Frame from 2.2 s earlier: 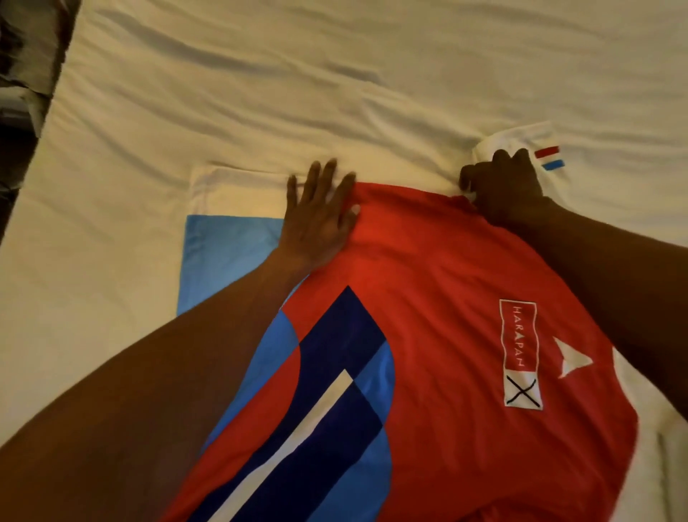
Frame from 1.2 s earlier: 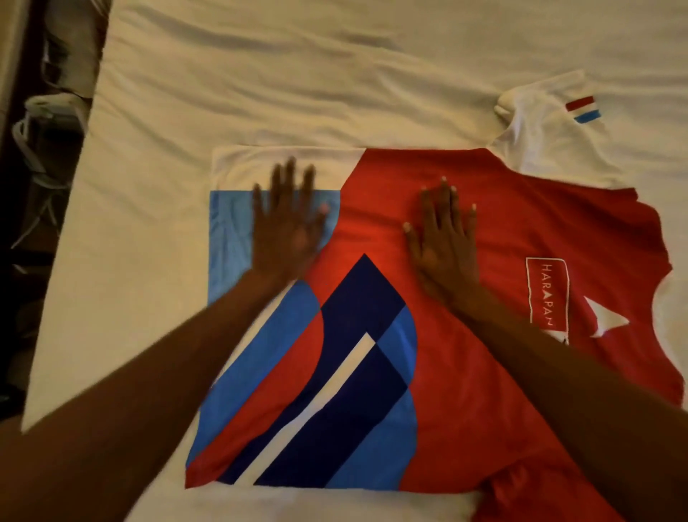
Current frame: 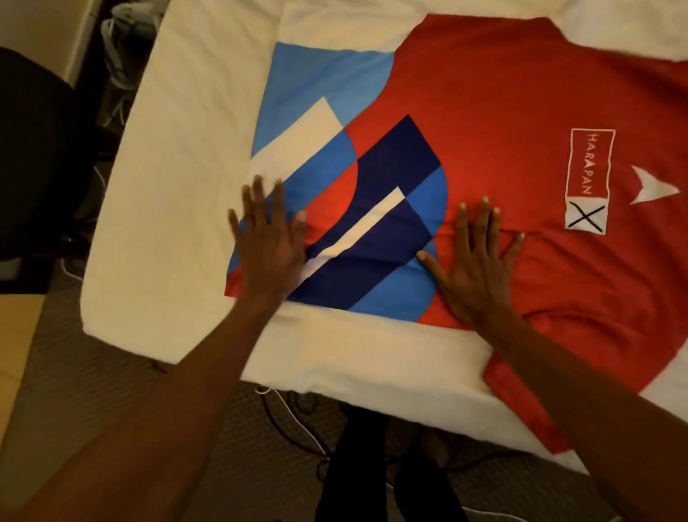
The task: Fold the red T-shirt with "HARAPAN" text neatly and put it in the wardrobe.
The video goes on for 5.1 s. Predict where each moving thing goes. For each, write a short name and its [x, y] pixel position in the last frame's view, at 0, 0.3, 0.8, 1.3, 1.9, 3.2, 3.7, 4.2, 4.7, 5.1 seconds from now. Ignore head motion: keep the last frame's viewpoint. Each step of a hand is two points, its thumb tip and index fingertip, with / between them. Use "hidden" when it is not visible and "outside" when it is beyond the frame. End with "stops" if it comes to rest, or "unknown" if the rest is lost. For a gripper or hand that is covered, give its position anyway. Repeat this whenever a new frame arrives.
red HARAPAN T-shirt: [473, 183] [473, 183] [473, 183] [473, 183] [473, 183] [516, 212] [491, 185] [475, 132] [482, 135] [505, 137]
left hand: [301, 217]/[274, 185] [372, 275]/[341, 234] [328, 300]/[249, 259] [422, 261]/[403, 222] [600, 272]/[579, 229] [475, 373]/[472, 352] [301, 268]/[302, 272] [265, 137]/[273, 154] [429, 172]/[428, 155] [474, 176]/[475, 163]
right hand: [425, 251]/[466, 208] [404, 298]/[446, 242] [417, 335]/[458, 257] [465, 270]/[479, 237] [655, 281]/[687, 253] [619, 426]/[611, 413] outside/[674, 319] outside/[680, 79] [685, 267]/outside outside

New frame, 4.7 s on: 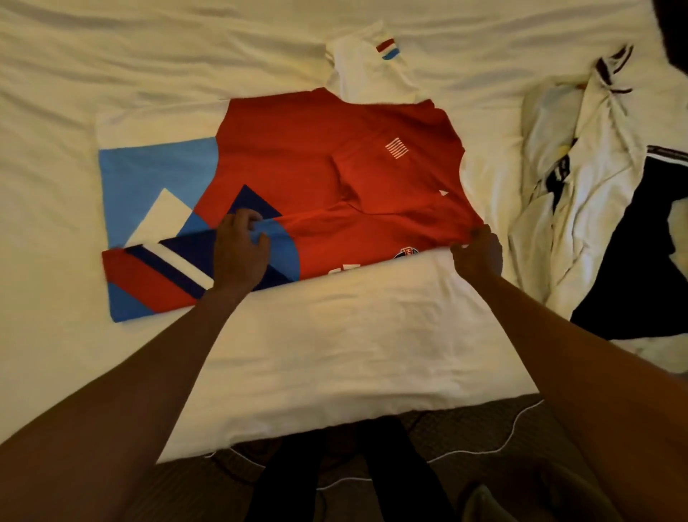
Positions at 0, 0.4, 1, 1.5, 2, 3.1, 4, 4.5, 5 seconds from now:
red HARAPAN T-shirt: [296, 196] [318, 188] [311, 184] [294, 186] [297, 182] [323, 191] [309, 187] [299, 184] [306, 202]
left hand: [264, 236]/[259, 223] [308, 221]/[306, 209] [221, 262]/[210, 249] [174, 259]/[156, 239] [142, 246]/[142, 232] [394, 145]/[395, 132] [335, 264]/[345, 257] [343, 217]/[335, 192] [311, 168]/[310, 149]
right hand: [454, 247]/[475, 235] [476, 231]/[479, 231] [381, 235]/[368, 214] [333, 242]/[324, 215] [352, 212]/[346, 197] [433, 175]/[444, 169] [489, 241]/[484, 242] [412, 234]/[422, 216] [427, 155]/[435, 151]

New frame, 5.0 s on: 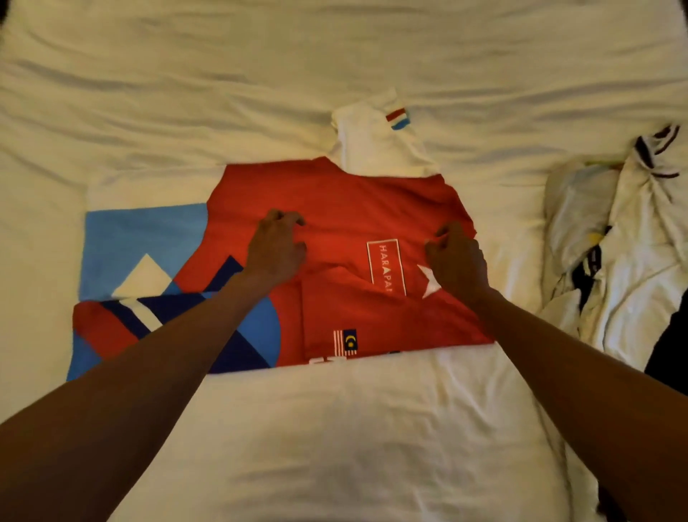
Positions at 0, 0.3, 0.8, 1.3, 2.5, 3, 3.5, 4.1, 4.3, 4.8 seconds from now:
red HARAPAN T-shirt: [290, 274] [290, 274] [320, 267] [307, 260] [276, 289] [290, 294] [293, 289] [277, 294] [292, 293] [297, 292]
left hand: [299, 245]/[300, 223] [318, 127]/[306, 136] [347, 118]/[334, 97] [328, 112]/[318, 95] [124, 243]/[121, 238] [134, 299]/[137, 294] [92, 282]/[52, 272] [225, 232]/[223, 216] [307, 231]/[304, 218] [306, 222]/[308, 221]
right hand: [429, 240]/[440, 235] [397, 146]/[415, 136] [374, 93]/[397, 101] [357, 131]/[353, 100] [371, 194]/[401, 203] [368, 336]/[392, 318] [290, 300]/[294, 275] [402, 237]/[420, 231] [457, 209]/[478, 232] [458, 227]/[461, 232]

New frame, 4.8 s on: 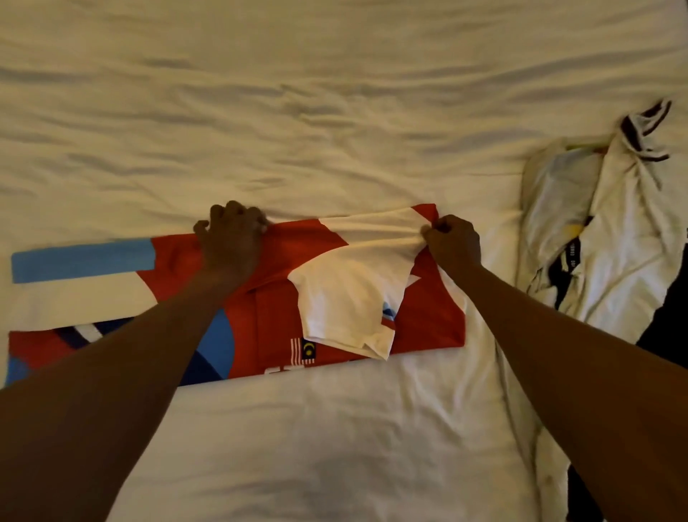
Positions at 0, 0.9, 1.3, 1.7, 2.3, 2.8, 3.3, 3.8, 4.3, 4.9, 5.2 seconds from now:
red HARAPAN T-shirt: [253, 299] [244, 303] [243, 310] [243, 307] [231, 305] [233, 304] [233, 304] [240, 302] [255, 309] [254, 303] [249, 301]
left hand: [257, 224]/[261, 223] [333, 351]/[331, 328] [336, 369]/[333, 358] [220, 285]/[214, 270] [187, 286]/[172, 248] [127, 282]/[111, 247] [181, 261]/[170, 231] [377, 395]/[372, 338] [374, 344]/[368, 346] [279, 234]/[281, 237] [267, 226]/[262, 231]
right hand: [424, 224]/[430, 229] [379, 327]/[403, 348] [384, 362]/[404, 367] [344, 269]/[356, 255] [267, 297]/[262, 275] [232, 267]/[250, 229] [313, 259]/[321, 233] [436, 305]/[434, 270] [443, 290]/[419, 263] [411, 239]/[410, 232] [406, 217]/[419, 227]

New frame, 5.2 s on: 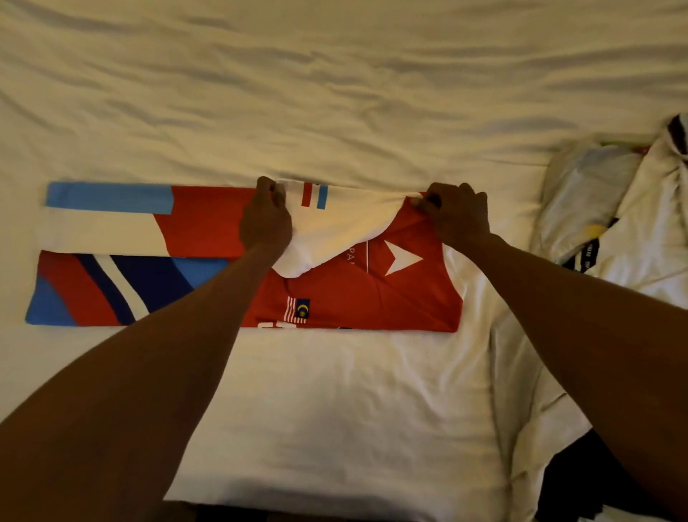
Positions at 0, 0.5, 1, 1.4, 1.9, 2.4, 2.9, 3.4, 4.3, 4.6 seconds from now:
red HARAPAN T-shirt: [253, 256] [255, 258] [247, 258] [246, 258] [221, 262] [176, 266] [173, 277] [274, 279] [345, 256] [344, 258]
left hand: [278, 186]/[274, 192] [280, 212]/[277, 209] [277, 224]/[271, 212] [315, 249]/[305, 212] [77, 244]/[67, 227] [34, 270]/[33, 279] [2, 272]/[30, 288] [162, 233]/[178, 251] [449, 307]/[436, 288] [453, 316]/[444, 318]
right hand: [416, 194]/[428, 206] [419, 198]/[432, 198] [355, 225]/[368, 218] [358, 237]/[371, 223] [193, 232]/[185, 217] [51, 219]/[32, 217] [31, 246]/[62, 216] [203, 199]/[258, 170] [454, 235]/[437, 208] [482, 206]/[446, 204]

